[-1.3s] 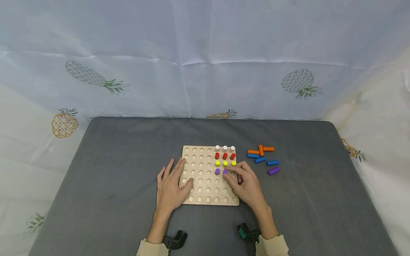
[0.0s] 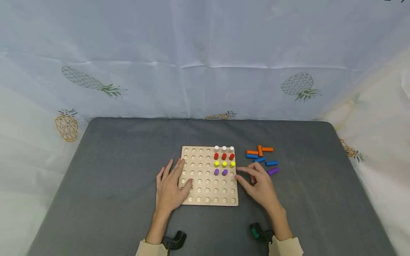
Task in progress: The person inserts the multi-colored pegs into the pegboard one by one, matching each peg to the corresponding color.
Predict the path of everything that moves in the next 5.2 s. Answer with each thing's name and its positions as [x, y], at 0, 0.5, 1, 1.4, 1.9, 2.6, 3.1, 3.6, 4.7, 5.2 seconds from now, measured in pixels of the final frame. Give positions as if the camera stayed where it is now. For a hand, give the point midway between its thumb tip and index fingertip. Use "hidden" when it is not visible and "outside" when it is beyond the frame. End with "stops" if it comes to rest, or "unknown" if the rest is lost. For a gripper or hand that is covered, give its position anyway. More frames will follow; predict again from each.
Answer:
purple peg: [273, 171] [273, 172] [272, 172] [272, 173] [272, 175] [272, 176] [265, 172] [258, 170] [243, 170] [236, 170]
right hand: [237, 176] [252, 175] [264, 176] [270, 177] [270, 178] [269, 178] [266, 175] [258, 174] [242, 174] [235, 175]

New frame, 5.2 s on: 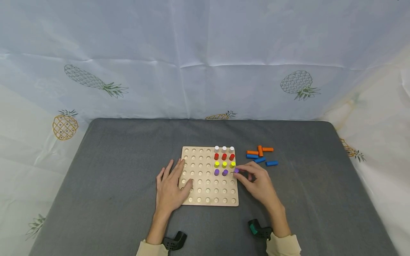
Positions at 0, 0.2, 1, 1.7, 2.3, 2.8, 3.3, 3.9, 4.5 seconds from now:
right hand: [236, 175] [233, 176] [233, 177] [246, 170] [252, 160] [251, 159] [250, 162] [248, 162] [248, 164]

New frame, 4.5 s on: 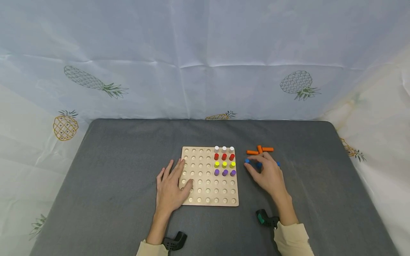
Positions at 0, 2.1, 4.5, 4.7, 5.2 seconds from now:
blue peg: [247, 161] [231, 177] [217, 181] stops
right hand: [248, 164] [231, 181] [217, 185] [218, 184] [228, 179]

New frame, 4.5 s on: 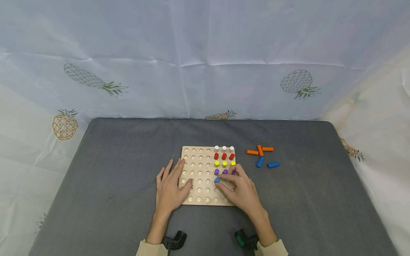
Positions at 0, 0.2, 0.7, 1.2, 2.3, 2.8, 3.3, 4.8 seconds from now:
blue peg: [260, 162] [260, 162] [260, 162] [260, 162] [260, 161] [260, 161] [260, 164] [251, 164]
right hand: [217, 184] [218, 183] [228, 179] [236, 173] [263, 160] [262, 161] [260, 163] [250, 167]

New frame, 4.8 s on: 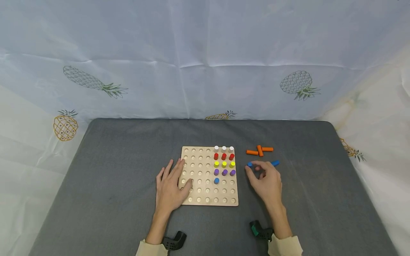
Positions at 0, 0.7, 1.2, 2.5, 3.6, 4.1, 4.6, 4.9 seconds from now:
blue peg: [250, 165] [244, 171] [236, 175] [225, 181] stops
right hand: [250, 168] [244, 175] [236, 179] [224, 185] [227, 183] [242, 178] [257, 173] [264, 171]

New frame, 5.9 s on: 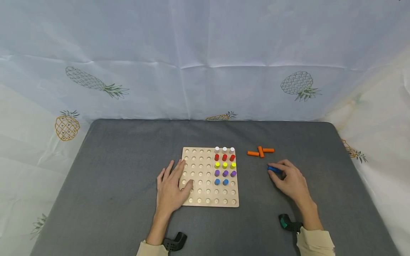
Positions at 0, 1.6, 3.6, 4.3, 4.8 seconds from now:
blue peg: [274, 169] [261, 172] [235, 181] stops
right hand: [271, 171] [261, 176] [235, 185] stops

